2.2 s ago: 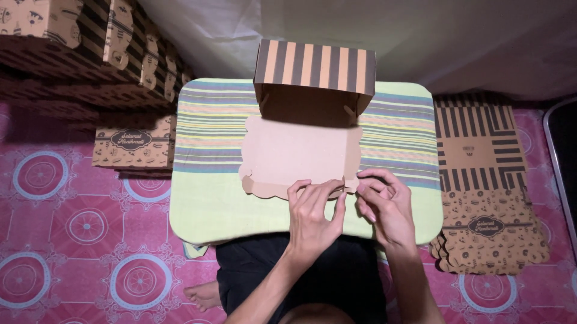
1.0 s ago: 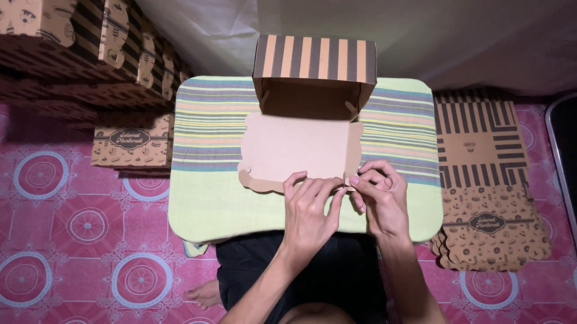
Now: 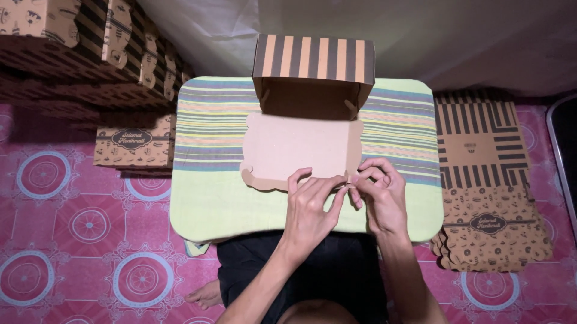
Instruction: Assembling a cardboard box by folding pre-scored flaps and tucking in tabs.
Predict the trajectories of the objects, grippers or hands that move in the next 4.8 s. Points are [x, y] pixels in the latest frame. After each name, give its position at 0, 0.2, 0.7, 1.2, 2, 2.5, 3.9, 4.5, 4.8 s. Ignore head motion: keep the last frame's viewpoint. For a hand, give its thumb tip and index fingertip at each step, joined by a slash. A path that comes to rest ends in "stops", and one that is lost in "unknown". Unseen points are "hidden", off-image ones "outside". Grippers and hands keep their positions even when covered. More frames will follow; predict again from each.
left hand: [347, 188]/[347, 181] [347, 188]/[348, 184] [347, 190]/[347, 189] [349, 188]/[346, 183] [348, 191]/[349, 190] [342, 189]/[343, 189] [335, 186]/[335, 190] [332, 185]/[331, 191] [310, 181]/[317, 170]
right hand: [352, 178]/[362, 167] [352, 177]/[363, 166] [352, 178]/[364, 166] [351, 179]/[362, 166] [351, 178]/[367, 167] [351, 181]/[364, 169] [346, 179]/[345, 167] [340, 186]/[340, 184] [343, 189]/[343, 181]

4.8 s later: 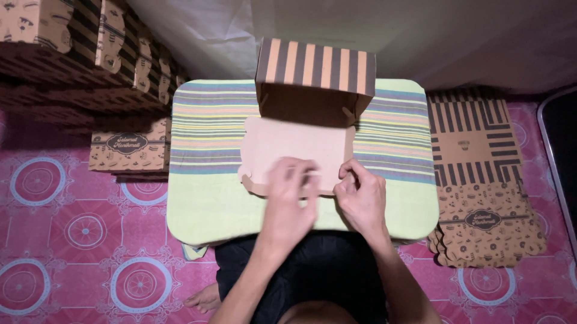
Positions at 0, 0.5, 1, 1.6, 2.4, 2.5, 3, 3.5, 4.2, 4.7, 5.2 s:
brown printed cardboard box with striped sides: [307, 118] [311, 116] [311, 116] [315, 114] [313, 115] [313, 115] [307, 116] [303, 119] [298, 116] [294, 113] [308, 115]
left hand: [308, 182]/[314, 171] [252, 188]/[252, 164] [263, 187]/[251, 162] [272, 180]/[258, 161] [277, 185]/[266, 165] [276, 187]/[268, 165] [285, 193]/[286, 177] [283, 194]/[292, 186] [284, 195]/[295, 192] [297, 186]/[299, 190] [326, 200]/[326, 189]
right hand: [341, 189]/[341, 181] [291, 201]/[268, 186] [281, 192]/[273, 177] [281, 191]/[275, 174] [279, 192]/[275, 181] [278, 193]/[274, 183] [286, 190]/[284, 182] [295, 192]/[287, 162] [306, 191]/[287, 164] [318, 170]/[333, 149] [370, 162]/[372, 127]

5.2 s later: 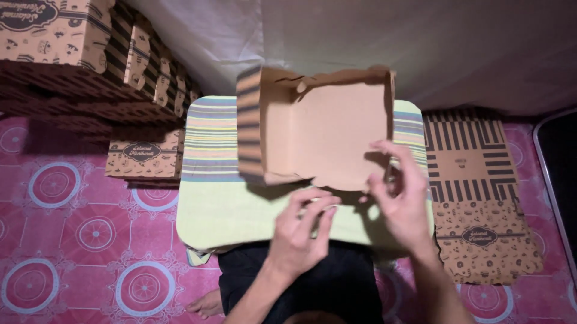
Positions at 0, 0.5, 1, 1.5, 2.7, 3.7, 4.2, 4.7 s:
brown printed cardboard box with striped sides: [316, 129] [327, 142] [328, 141] [328, 145] [330, 144] [328, 144] [326, 153] [327, 154]
left hand: [331, 208]/[331, 198] [263, 156]/[245, 129] [274, 142]/[268, 133] [275, 148]/[269, 139] [274, 109]/[276, 86] [268, 133]/[272, 87] [258, 136]/[276, 104] [256, 130]/[274, 104]
right hand: [372, 174]/[375, 142] [393, 142]/[363, 118] [364, 152]/[401, 113] [363, 157]/[362, 148] [405, 112]/[407, 104] [385, 135]/[378, 114] [377, 149]/[365, 126] [378, 150]/[362, 136]

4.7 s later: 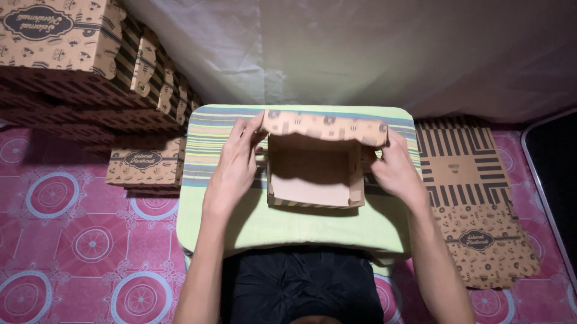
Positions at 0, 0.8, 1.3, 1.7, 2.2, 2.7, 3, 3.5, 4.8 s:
brown printed cardboard box with striped sides: [320, 157] [327, 174] [318, 176] [318, 172] stops
left hand: [251, 135]/[268, 110] [259, 188]/[279, 161] [279, 216]/[277, 177] [278, 207]/[277, 184] [275, 206]/[274, 186] [280, 207]/[274, 191] [296, 217]/[274, 199] [289, 202]/[279, 188] [295, 165]/[267, 141]
right hand: [368, 153]/[353, 139] [367, 182]/[365, 149] [366, 220]/[365, 181] [363, 208]/[366, 185] [360, 208]/[367, 184] [364, 201]/[365, 184] [363, 201]/[365, 188] [366, 196]/[376, 174] [336, 173]/[363, 134]

